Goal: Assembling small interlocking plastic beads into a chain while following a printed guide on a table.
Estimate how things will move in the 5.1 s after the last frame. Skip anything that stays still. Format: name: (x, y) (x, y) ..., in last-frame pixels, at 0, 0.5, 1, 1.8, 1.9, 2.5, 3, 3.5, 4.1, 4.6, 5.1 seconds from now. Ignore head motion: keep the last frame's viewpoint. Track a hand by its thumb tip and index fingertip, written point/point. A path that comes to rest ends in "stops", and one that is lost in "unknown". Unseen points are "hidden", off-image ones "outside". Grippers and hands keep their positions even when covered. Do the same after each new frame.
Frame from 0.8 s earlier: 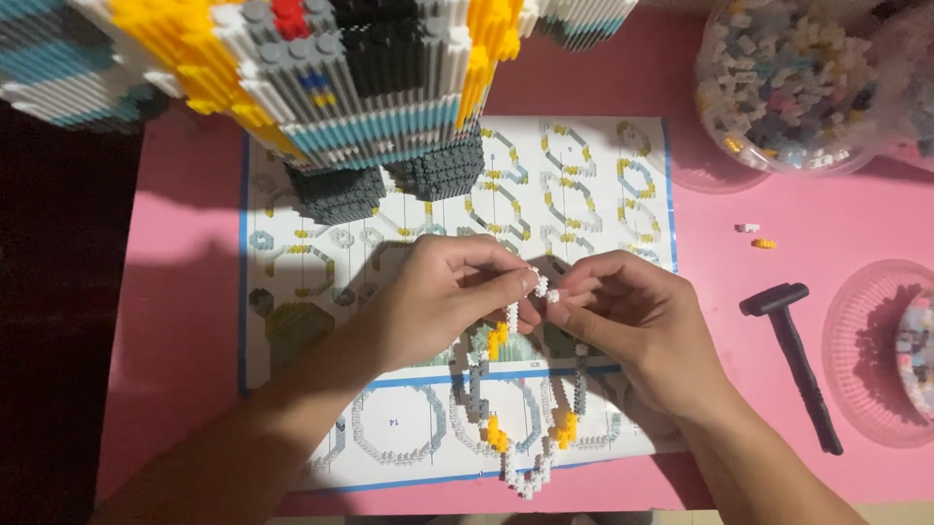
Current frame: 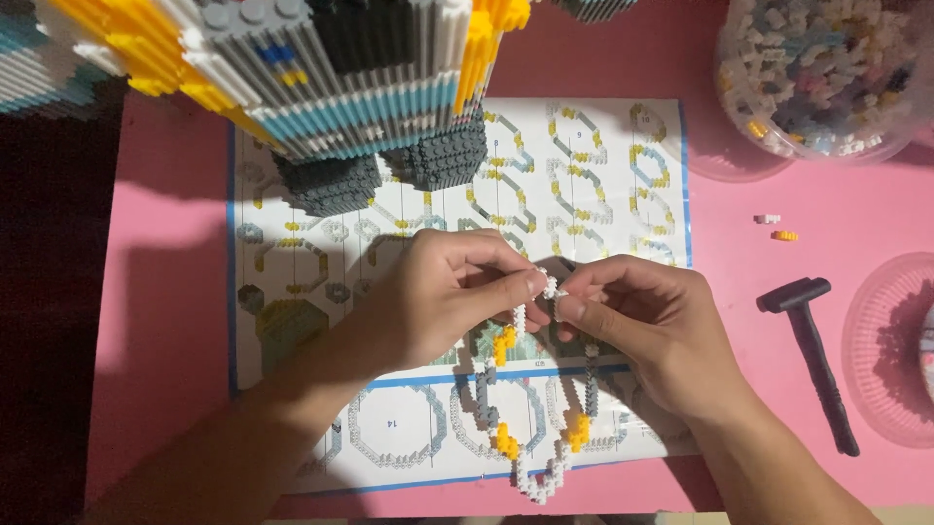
white, yellow and gray bead chain: (534, 394) (535, 393) (535, 392) (531, 390) (531, 391) (530, 384) (536, 385) (537, 385) (526, 394) (513, 385) (517, 376)
left hand: (542, 289)/(550, 297) (542, 291)/(552, 297) (542, 288)/(553, 296) (545, 285)/(559, 291) (544, 286)/(560, 292) (497, 227)/(529, 260) (497, 241)/(537, 250) (515, 260)/(549, 259) (535, 299)/(530, 284) (529, 295)/(533, 277) (533, 287)/(532, 279)
right hand: (565, 308)/(565, 306) (566, 307)/(566, 304) (567, 305)/(566, 303) (563, 305)/(562, 297) (561, 307)/(561, 298) (635, 258)/(615, 274) (779, 216)/(776, 207) (648, 275)/(635, 255) outside (791, 210)/(783, 206) (778, 220)/(777, 208)

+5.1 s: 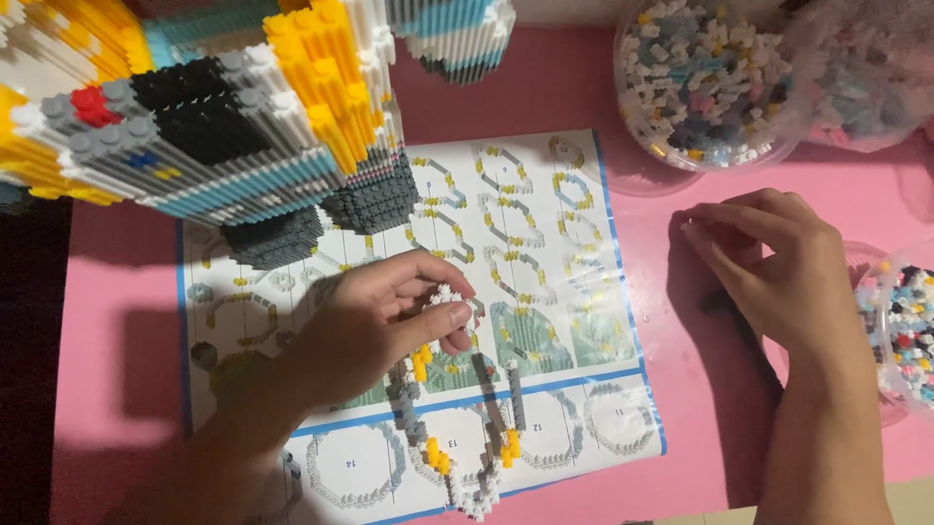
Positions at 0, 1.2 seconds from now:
right hand: (691, 231)/(690, 220) (784, 207)/(770, 198)

